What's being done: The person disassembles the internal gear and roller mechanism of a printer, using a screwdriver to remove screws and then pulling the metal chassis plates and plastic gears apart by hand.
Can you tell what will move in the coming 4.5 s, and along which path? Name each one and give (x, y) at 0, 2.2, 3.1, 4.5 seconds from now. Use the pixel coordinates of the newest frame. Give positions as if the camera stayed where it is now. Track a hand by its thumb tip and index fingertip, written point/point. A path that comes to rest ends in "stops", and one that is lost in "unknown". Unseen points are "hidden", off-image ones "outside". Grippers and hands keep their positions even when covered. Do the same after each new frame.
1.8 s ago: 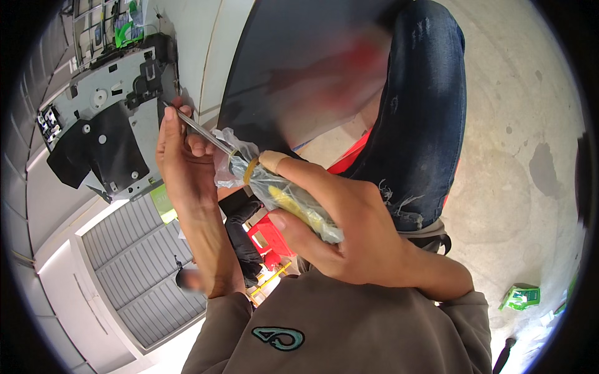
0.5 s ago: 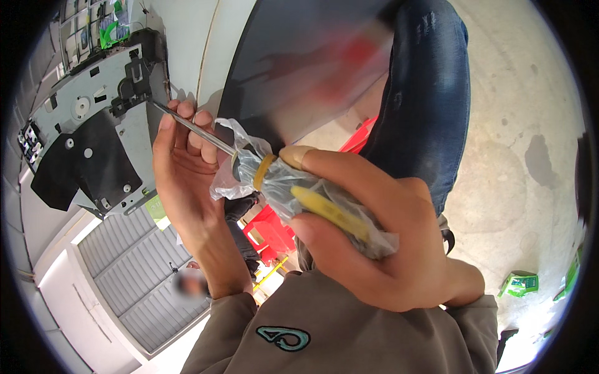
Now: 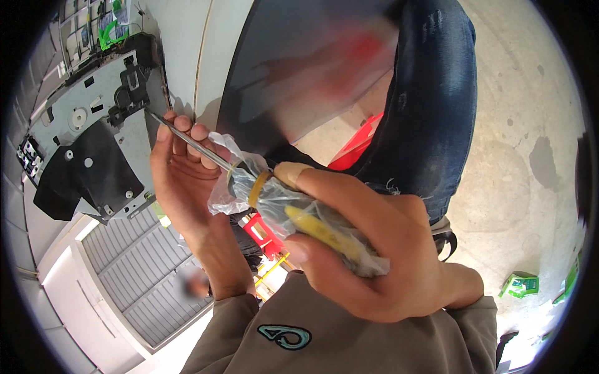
plastic-wrapped yellow screwdriver: (265, 194) (313, 137) (290, 135) (270, 156)
left hand: (156, 137)/(170, 114) (32, 160)/(61, 129) (25, 138)/(48, 83) (28, 172)/(33, 135)
right hand: (309, 247)/(302, 173) (334, 187)/(323, 123) (317, 205)/(335, 156) (315, 205)/(323, 212)

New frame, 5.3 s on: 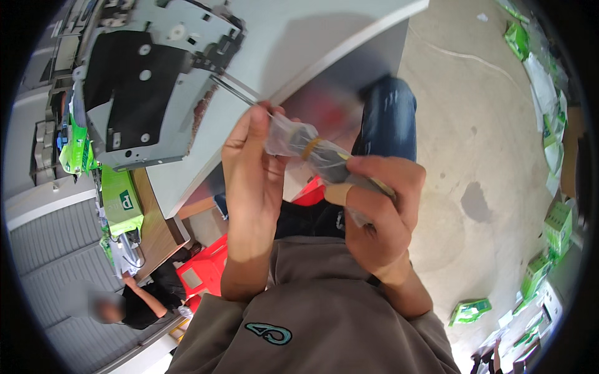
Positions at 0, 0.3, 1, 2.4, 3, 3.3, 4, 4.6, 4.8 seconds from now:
plastic-wrapped yellow screwdriver: (314, 151) (305, 160) (308, 152) (303, 159) (351, 196) (360, 206) (369, 190) (328, 184) (287, 216)
left hand: (248, 112)/(273, 102) (249, 122)/(261, 108) (235, 110)/(258, 99) (235, 120)/(260, 106) (200, 148)/(232, 125) (122, 182)/(137, 162) outside (71, 178)/(67, 153) (210, 178)/(208, 164)
right hand: (343, 195)/(343, 179) (334, 199)/(354, 154) (324, 201)/(346, 156) (333, 201)/(330, 190) (376, 229)/(378, 211) (401, 235)/(400, 217) (399, 213)/(402, 198) (348, 211)/(350, 177) (330, 224)/(328, 188)

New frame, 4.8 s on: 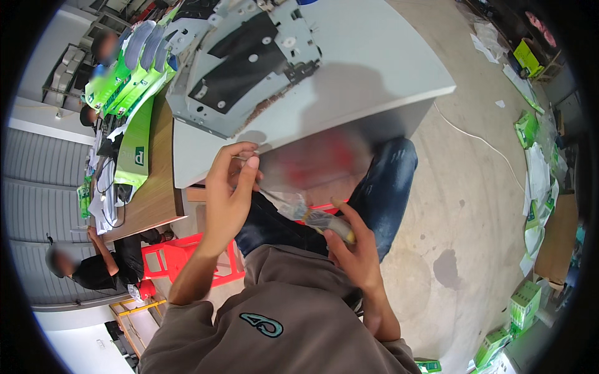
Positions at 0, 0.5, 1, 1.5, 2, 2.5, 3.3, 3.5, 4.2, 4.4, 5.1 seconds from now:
plastic-wrapped yellow screwdriver: (304, 214) (310, 211) (288, 197) (283, 192) (275, 195) (282, 189) (297, 202) (284, 193) (306, 213) (294, 192) (304, 190)
left hand: (257, 162)/(257, 151) (264, 151)/(269, 138) (247, 136)/(251, 124) (245, 133)/(251, 123) (241, 135)/(247, 122) (245, 135)/(254, 134) (202, 118)/(197, 102) (201, 116)/(197, 102) (204, 99)/(185, 90) (203, 97)/(182, 90) (220, 115)/(192, 99)
right hand: (333, 232)/(338, 205) (329, 240)/(330, 214) (309, 234)/(314, 199) (304, 227)/(305, 194) (294, 234)/(305, 201) (330, 213)/(302, 215) (303, 219)/(285, 228) (279, 230)/(290, 221) (297, 228)/(318, 215) (288, 222)/(301, 207) (312, 214)/(319, 202)

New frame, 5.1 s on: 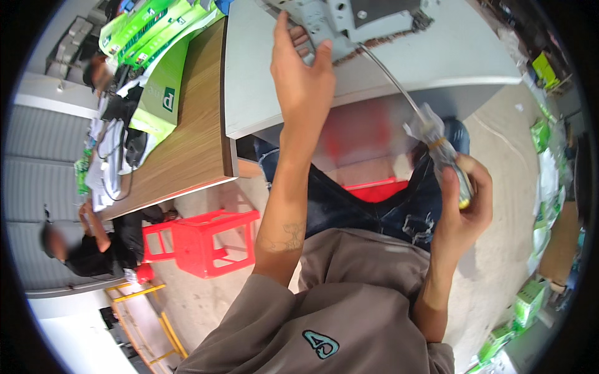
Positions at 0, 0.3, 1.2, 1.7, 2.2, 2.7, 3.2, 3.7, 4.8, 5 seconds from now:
plastic-wrapped yellow screwdriver: (436, 143) (463, 147) (443, 149) (458, 148) (458, 149) (451, 115) (451, 105) (458, 146) (471, 180) (482, 159)
metal side plate with white gears: (379, 17) (379, 17) (379, 17) (379, 17) (379, 17) (379, 17) (379, 17) (379, 17) (402, 68) (416, 72)
left hand: (325, 43)/(283, 19) (334, 44)/(295, 14) (415, 119)/(413, 110) (438, 110)/(434, 106) (436, 99)/(441, 95) (433, 95)/(435, 88) (422, 89)/(428, 80) (416, 90)/(423, 81) (376, 75)/(395, 72) (375, 72)/(386, 69)
right hand: (442, 172)/(456, 156) (488, 180)/(488, 159) (442, 183)/(468, 180) (451, 189)/(498, 179) (453, 197)/(487, 175) (463, 191)/(480, 165) (474, 203)/(485, 178) (487, 194)/(478, 175) (482, 193)/(480, 169) (499, 163)/(490, 140)

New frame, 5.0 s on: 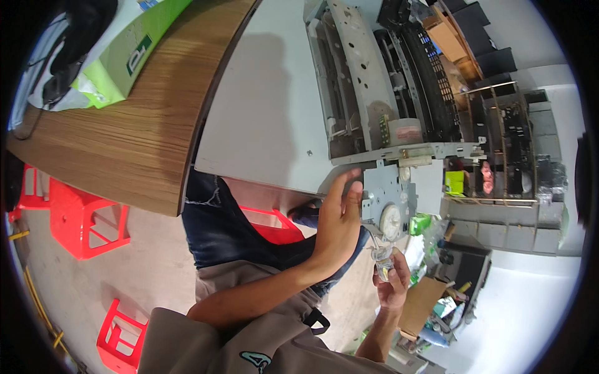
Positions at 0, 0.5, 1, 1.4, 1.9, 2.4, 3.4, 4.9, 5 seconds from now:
plastic-wrapped yellow screwdriver: (382, 259) (383, 256) (384, 250) (382, 250) (380, 252) (391, 251) (435, 191) (428, 180) (428, 180)
metal side plate with white gears: (386, 204) (384, 204) (388, 200) (390, 201) (394, 203) (402, 203) (409, 218) (467, 80) (469, 82)
left hand: (357, 183)/(360, 176) (341, 187)/(344, 176) (285, 152)/(289, 144) (453, 60)/(460, 60) (416, 64)/(416, 66) (430, 216)/(454, 210) (342, 231)/(353, 230) (470, 57)/(487, 63) (473, 59)/(490, 67)
right hand: (395, 270)/(392, 247) (391, 267)/(384, 243) (379, 255)/(377, 232) (374, 255)/(370, 232) (368, 259)/(372, 234) (383, 253)/(379, 236) (427, 210)/(443, 196) (409, 203)/(414, 197) (410, 204)/(414, 196)

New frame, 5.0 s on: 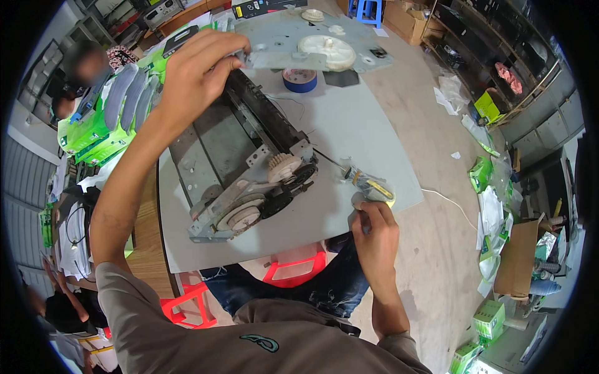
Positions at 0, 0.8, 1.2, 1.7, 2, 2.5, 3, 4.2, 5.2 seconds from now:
metal side plate with white gears: (315, 44) (241, 137) (207, 158) (204, 168) (206, 178) (219, 179) (217, 182) (206, 194) (197, 200)
small metal spring clip: hidden (362, 229) (349, 245) (298, 245) (292, 245) (316, 235) (304, 193) (274, 183) hidden
left hand: (235, 61)/(245, 43) (166, 175)/(162, 172) (145, 186)/(143, 180) (143, 198)/(135, 195) (149, 210)/(142, 208) (165, 216)/(161, 214) (163, 219)/(158, 217) (174, 226)/(163, 225) (179, 233)/(171, 232)
right hand: (359, 217)/(361, 206) (363, 238)/(358, 221) (350, 250)/(346, 231) (298, 252)/(300, 236) (292, 251)/(303, 226) (311, 243)/(329, 221) (306, 200)/(308, 178) (293, 184)/(277, 181) (225, 215)/(198, 208)

